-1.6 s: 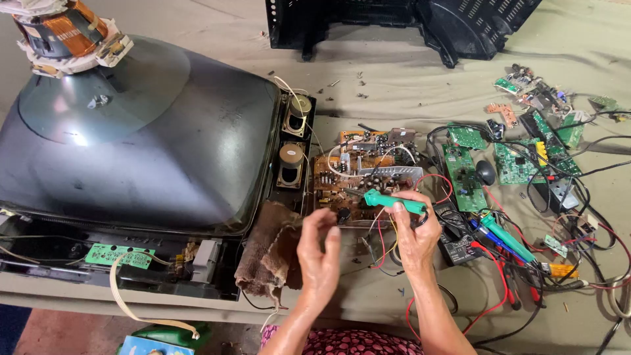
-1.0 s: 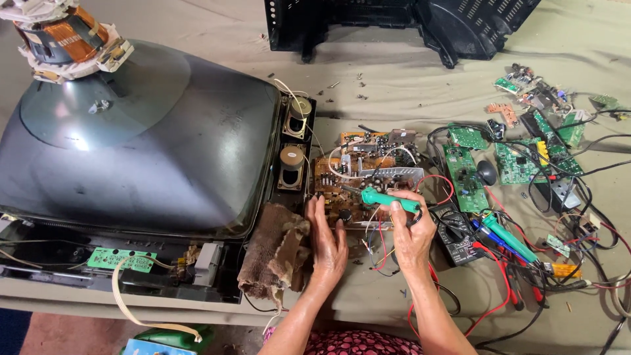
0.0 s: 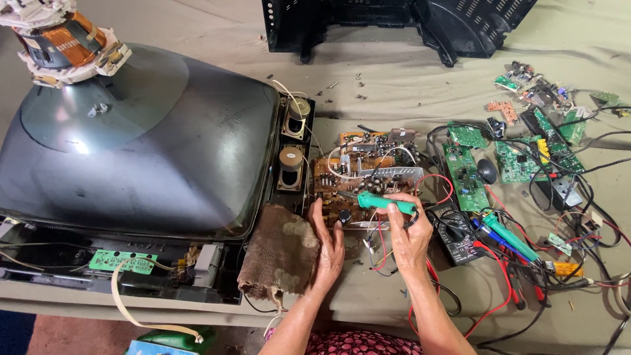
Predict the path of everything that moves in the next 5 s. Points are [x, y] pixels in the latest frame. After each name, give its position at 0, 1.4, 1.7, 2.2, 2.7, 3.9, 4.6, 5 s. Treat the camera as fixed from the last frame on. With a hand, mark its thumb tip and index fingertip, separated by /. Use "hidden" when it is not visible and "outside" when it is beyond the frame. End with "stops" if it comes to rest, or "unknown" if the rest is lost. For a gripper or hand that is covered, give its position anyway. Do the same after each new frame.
green soldering iron: [383, 203] [374, 203] [374, 204] [372, 204] [369, 203] [391, 207] stops
right hand: [393, 204]/[390, 198] [383, 208]/[380, 201] [384, 209]/[381, 201] [380, 206]/[377, 199] [380, 206]/[375, 198] [401, 208]/[397, 203] [398, 209]/[394, 203] [396, 208]/[392, 203]

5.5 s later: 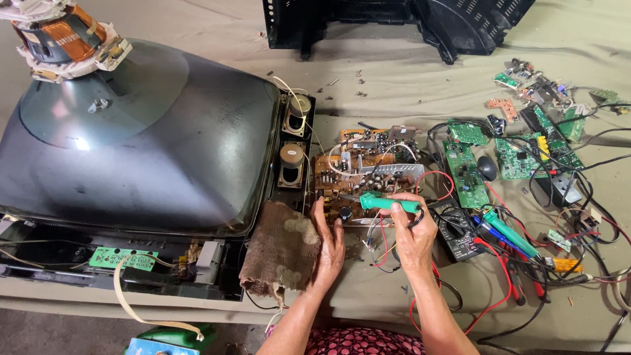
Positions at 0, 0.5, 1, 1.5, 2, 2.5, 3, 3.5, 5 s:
green soldering iron: [385, 203] [391, 202] [391, 203] [395, 204] [395, 207] [383, 208] [376, 207] [375, 205] [396, 218]
right hand: [395, 204]/[391, 198] [402, 203]/[398, 197] [402, 203]/[398, 197] [406, 204]/[400, 200] [407, 211]/[404, 203] [391, 213]/[392, 204] [381, 213]/[385, 203] [380, 210]/[383, 200] [405, 226]/[408, 215]

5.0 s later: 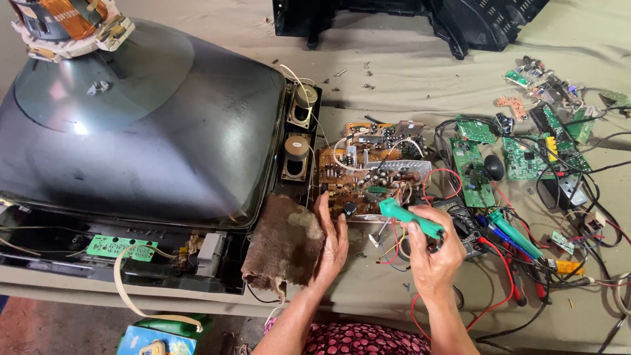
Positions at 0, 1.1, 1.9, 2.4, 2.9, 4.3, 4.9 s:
green soldering iron: [405, 216] [389, 218] [388, 217] [397, 205] [396, 180] [365, 172] [372, 167]
right hand: [415, 225]/[417, 214] [394, 228]/[398, 215] [393, 227]/[396, 214] [407, 211]/[407, 201] [405, 178]/[404, 172] [361, 170]/[366, 163] [369, 162]/[377, 158]

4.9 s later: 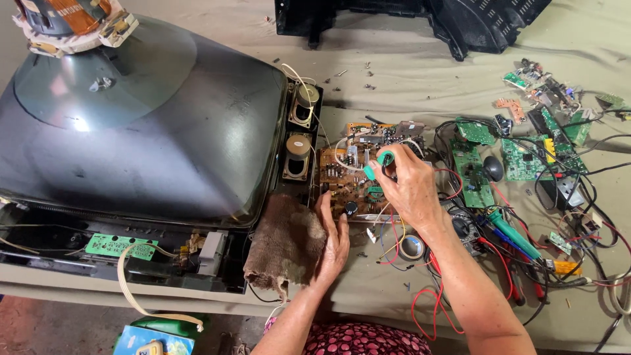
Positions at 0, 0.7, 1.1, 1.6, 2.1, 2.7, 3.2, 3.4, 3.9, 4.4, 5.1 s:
green soldering iron: [377, 167] [375, 166] [407, 164] [419, 174] [411, 172] [430, 177] [415, 209] [401, 209] [389, 203] [402, 201] [413, 199]
right hand: [374, 162]/[381, 158] [370, 161]/[380, 156] [412, 156]/[416, 153] [426, 169]/[430, 164] [414, 167]/[420, 162] [439, 176]/[437, 171] [426, 208]/[422, 204] [406, 207]/[407, 201] [387, 201]/[392, 195] [408, 197]/[411, 192] [420, 197]/[420, 194]

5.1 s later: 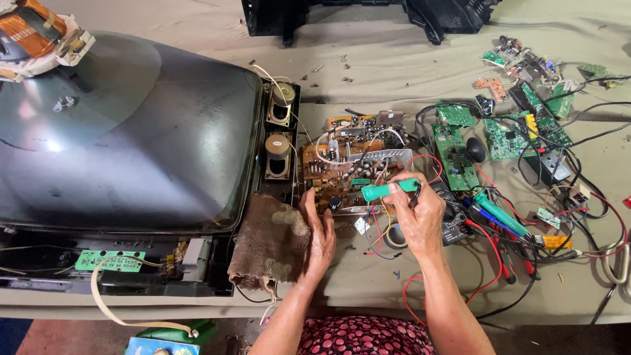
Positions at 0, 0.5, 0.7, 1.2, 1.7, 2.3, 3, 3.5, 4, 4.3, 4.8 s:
green soldering iron: [386, 189] [387, 189] [387, 189] [385, 190] [386, 189] [370, 181] stops
left hand: [327, 210]/[315, 186] [328, 211]/[314, 185] [326, 209]/[312, 185] [318, 220]/[323, 203] [308, 223]/[314, 208] [312, 218]/[312, 205] [308, 217]/[309, 204] [315, 221]/[314, 209] [308, 217]/[309, 205] [312, 224]/[313, 212] [314, 217]/[313, 206]
right hand: [393, 186]/[393, 183] [395, 186]/[394, 184] [396, 186]/[394, 185] [394, 186]/[393, 185] [398, 185]/[394, 183] [380, 176]/[378, 176] stops

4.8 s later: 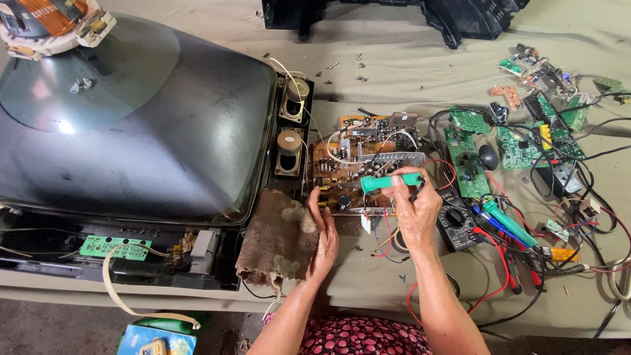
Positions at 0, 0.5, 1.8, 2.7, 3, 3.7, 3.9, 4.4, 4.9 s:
green soldering iron: [385, 182] [393, 187] [323, 200] [327, 188] [326, 186] [329, 187] [330, 189] stops
left hand: [326, 216]/[325, 205] [328, 219]/[324, 190] [337, 194]/[336, 183] [340, 184]/[340, 174] [339, 181]/[338, 172] [341, 183]/[342, 173] [342, 184]/[342, 175] stops
right hand: [396, 177]/[394, 177] [406, 189]/[401, 182] [404, 240]/[401, 234] [389, 219]/[392, 218] [390, 218]/[390, 213] [390, 221]/[387, 213] stops

